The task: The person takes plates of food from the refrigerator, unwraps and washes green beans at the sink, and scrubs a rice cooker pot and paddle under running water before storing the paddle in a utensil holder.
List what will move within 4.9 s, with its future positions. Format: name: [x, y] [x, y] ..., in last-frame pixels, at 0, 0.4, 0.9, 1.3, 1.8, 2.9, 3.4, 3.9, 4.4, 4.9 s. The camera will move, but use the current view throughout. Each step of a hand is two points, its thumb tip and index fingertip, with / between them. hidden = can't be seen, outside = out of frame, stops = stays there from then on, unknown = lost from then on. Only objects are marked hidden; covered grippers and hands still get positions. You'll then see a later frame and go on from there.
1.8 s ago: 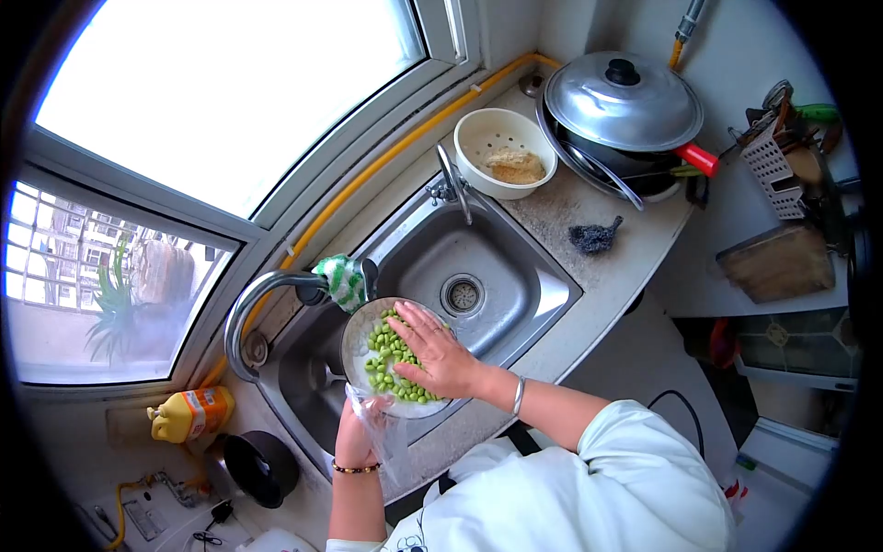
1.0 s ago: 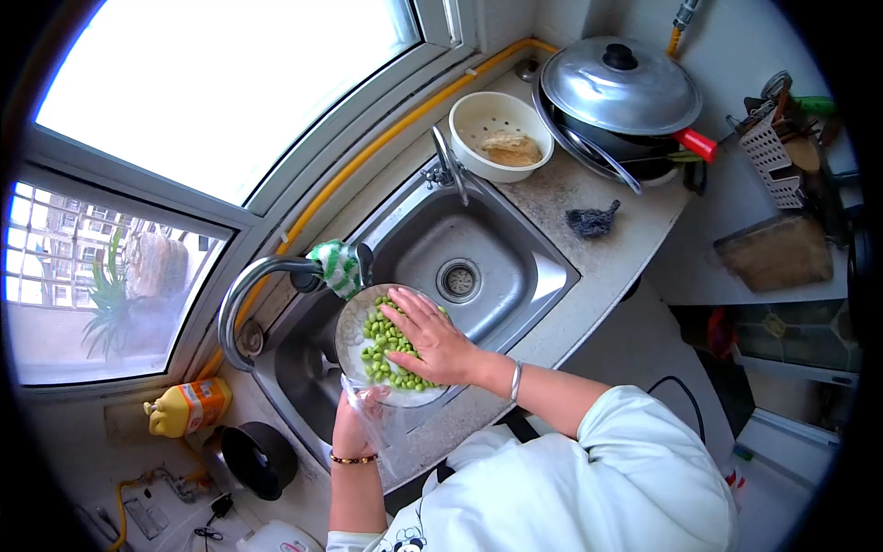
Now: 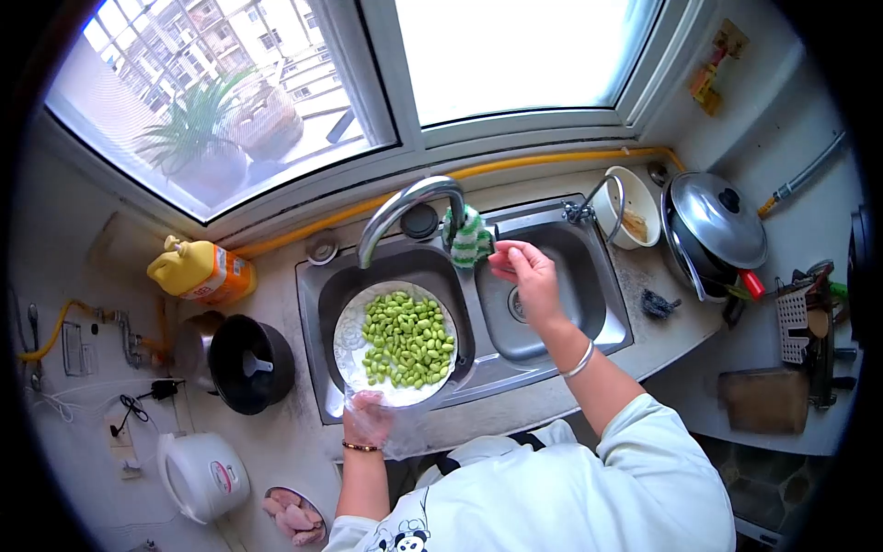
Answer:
white plate of green beans: [396, 344] [393, 356] [391, 365] [391, 363] [375, 347] [355, 315] [352, 312] [377, 335] [419, 356] [419, 357]
clear plastic wrap: [390, 426] [394, 439] [401, 450] [398, 448] [387, 432] [379, 397] [378, 397] [374, 419] [392, 426] [389, 423]
metal faucet lever: [495, 240] [509, 236] [507, 234] [505, 215] [509, 222] [514, 220] [508, 206] [496, 211] stops
left hand: [372, 393]/[374, 375] [370, 403]/[369, 384] [376, 419]/[373, 388] [370, 417]/[370, 392] [363, 397]/[360, 375] [349, 371]/[346, 340] [344, 370]/[346, 341] [357, 391]/[357, 373] [385, 395]/[391, 378] [380, 397]/[394, 379]
right hand: [513, 249]/[497, 246] [518, 259]/[514, 254] [518, 258]/[517, 256] [520, 202]/[519, 201] [535, 216]/[526, 210] [520, 226]/[536, 208] [506, 215]/[516, 187] [433, 338]/[416, 320] [407, 345]/[392, 323] [403, 350]/[382, 333]

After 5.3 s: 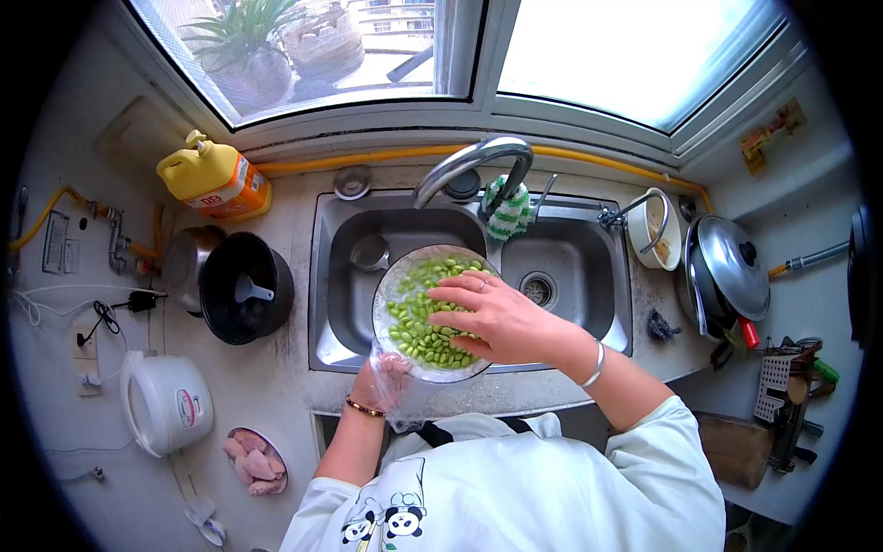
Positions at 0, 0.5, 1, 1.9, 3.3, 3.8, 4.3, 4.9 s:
white plate of green beans: [435, 315] [431, 311] [427, 310] [427, 306] [473, 298] [513, 297] [522, 299] [534, 297]
clear plastic wrap: [395, 386] [390, 386] [385, 387] [396, 392] [418, 377] [463, 356] [474, 360] [490, 357]
left hand: [399, 353]/[408, 333] [393, 350]/[401, 334] [382, 349]/[392, 335] [383, 358]/[388, 359] [422, 332]/[418, 334] [476, 322]/[472, 326] [493, 324]/[484, 310] [511, 326]/[500, 303]
right hand: [460, 342]/[436, 323] [467, 324]/[452, 306] [465, 321]/[458, 309] [490, 260]/[482, 241] [494, 306]/[509, 252] [526, 308]/[541, 259] [535, 309]/[550, 262] unknown

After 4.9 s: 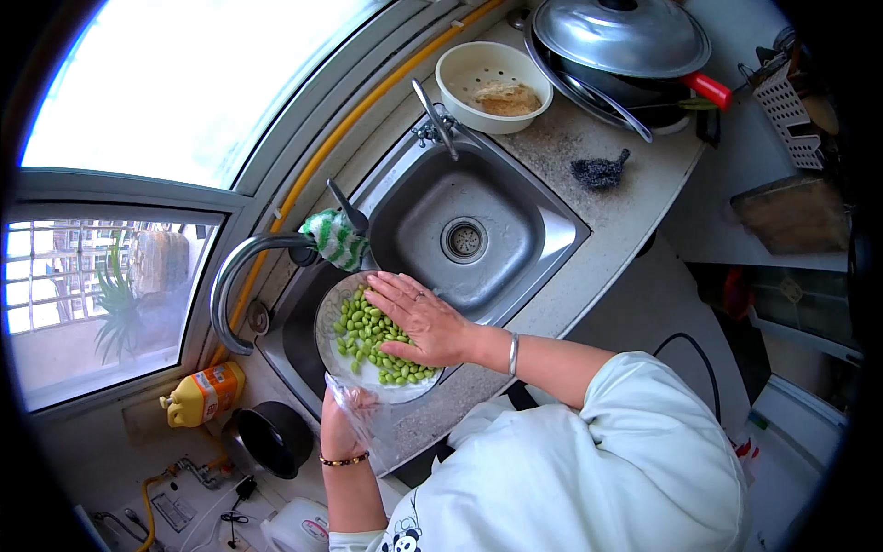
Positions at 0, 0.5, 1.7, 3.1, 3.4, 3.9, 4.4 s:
white plate of green beans: [379, 337] [383, 334] [330, 386] [314, 379] [305, 376] [302, 380] [328, 382]
clear plastic wrap: [364, 420] [368, 413] [364, 453] [360, 433] [352, 426] [345, 430] [355, 442]
metal faucet lever: [342, 201] [342, 201] [330, 224] [375, 227] [386, 203] [377, 194] [349, 212]
left hand: [358, 391]/[358, 363] [361, 381]/[363, 359] [336, 435]/[336, 441] [332, 422]/[331, 422] [321, 414]/[323, 417] [315, 420]/[316, 413] [331, 425]/[330, 413]

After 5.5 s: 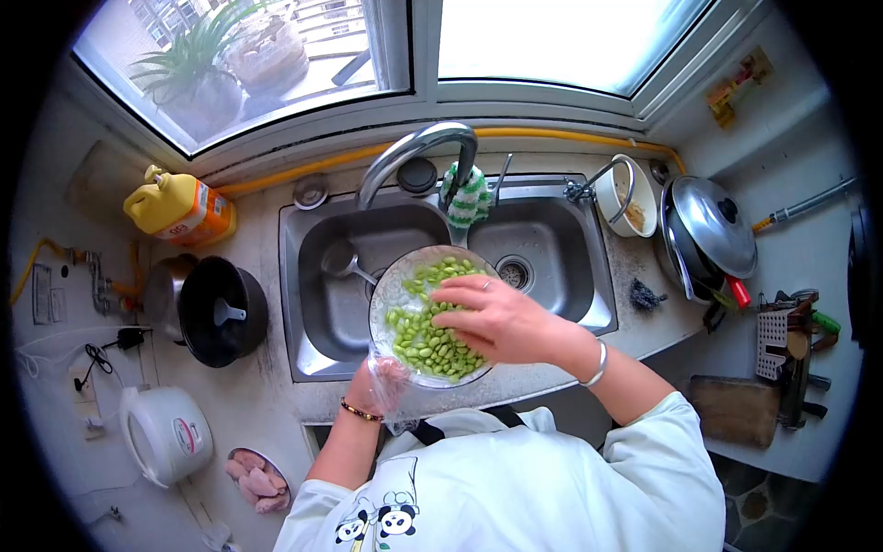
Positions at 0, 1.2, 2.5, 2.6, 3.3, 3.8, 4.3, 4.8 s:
white plate of green beans: [433, 316] [521, 291] [571, 277] [574, 276] [619, 277] [624, 274] [628, 268] [633, 261]
clear plastic wrap: [390, 391] [625, 320] [712, 280] [717, 279] [761, 280] [765, 272] [770, 260] [776, 250]
left hand: [391, 354]/[403, 348] [427, 352]/[431, 344] [483, 326]/[478, 299] [487, 327]/[482, 297] [526, 318]/[530, 297] [535, 316]/[536, 292] [537, 306]/[537, 292] [541, 303]/[540, 289]
right hand: [464, 336]/[444, 321] [490, 309]/[505, 253] [517, 297]/[533, 249] [519, 297]/[535, 249] [541, 297]/[560, 251] unknown

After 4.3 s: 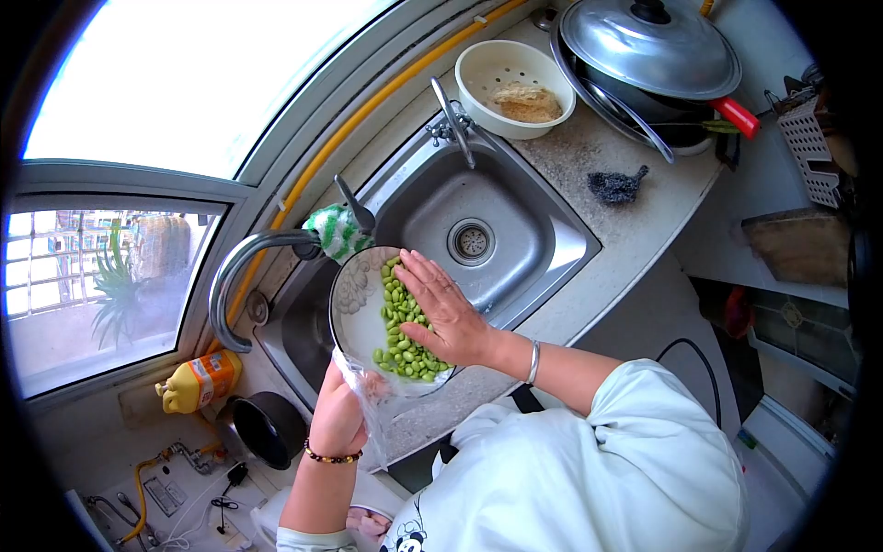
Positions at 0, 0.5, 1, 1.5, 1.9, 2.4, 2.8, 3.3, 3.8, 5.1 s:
white plate of green beans: [392, 322] [389, 317] [341, 368] [326, 411] [347, 442] [334, 463] [331, 469] [320, 458] stops
clear plastic wrap: [370, 400] [347, 388] [239, 497] [284, 512] [340, 523] [335, 527] [339, 522] [339, 500] [339, 500] hidden
metal faucet lever: [350, 199] [350, 199] [350, 199] [350, 199] [350, 199] [350, 199] [350, 199] [350, 199] [376, 183] [369, 184]
left hand: [374, 365]/[378, 346] [372, 365]/[374, 346] [344, 414]/[346, 419] [351, 443]/[350, 438] [366, 456]/[364, 435] [367, 473]/[364, 462] [363, 476]/[358, 466] [357, 481]/[344, 478] [305, 403]/[309, 387] [309, 273]/[316, 269]

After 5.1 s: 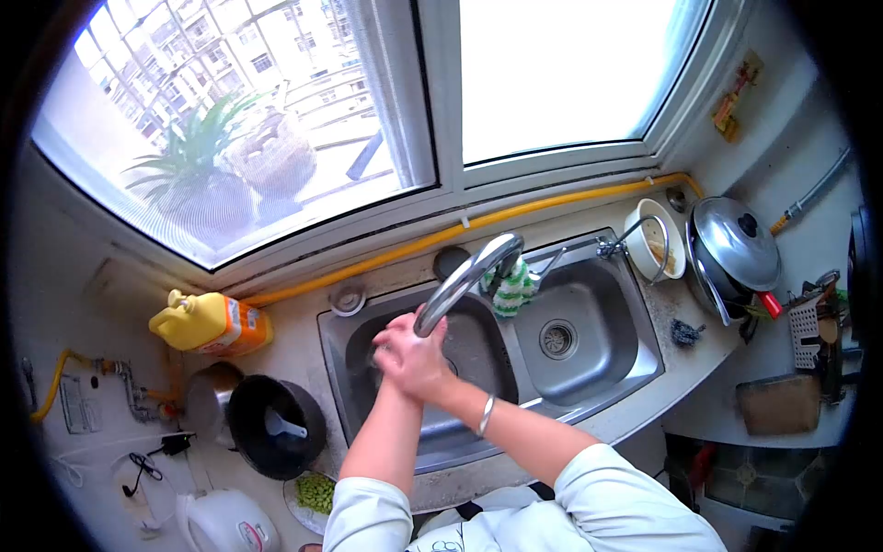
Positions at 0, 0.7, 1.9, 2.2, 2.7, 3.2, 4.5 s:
left hand: [415, 311]/[421, 310] [437, 355]/[443, 348] [452, 395]/[446, 364] [475, 445]/[486, 414] [517, 473]/[541, 446] [511, 461]/[531, 435] [412, 421]/[415, 413]
right hand: [384, 355]/[386, 343] [418, 330]/[415, 341] [419, 381]/[415, 374] [486, 383]/[470, 386] [539, 435]/[524, 417] [534, 427]/[521, 410] [515, 303]/[517, 288]

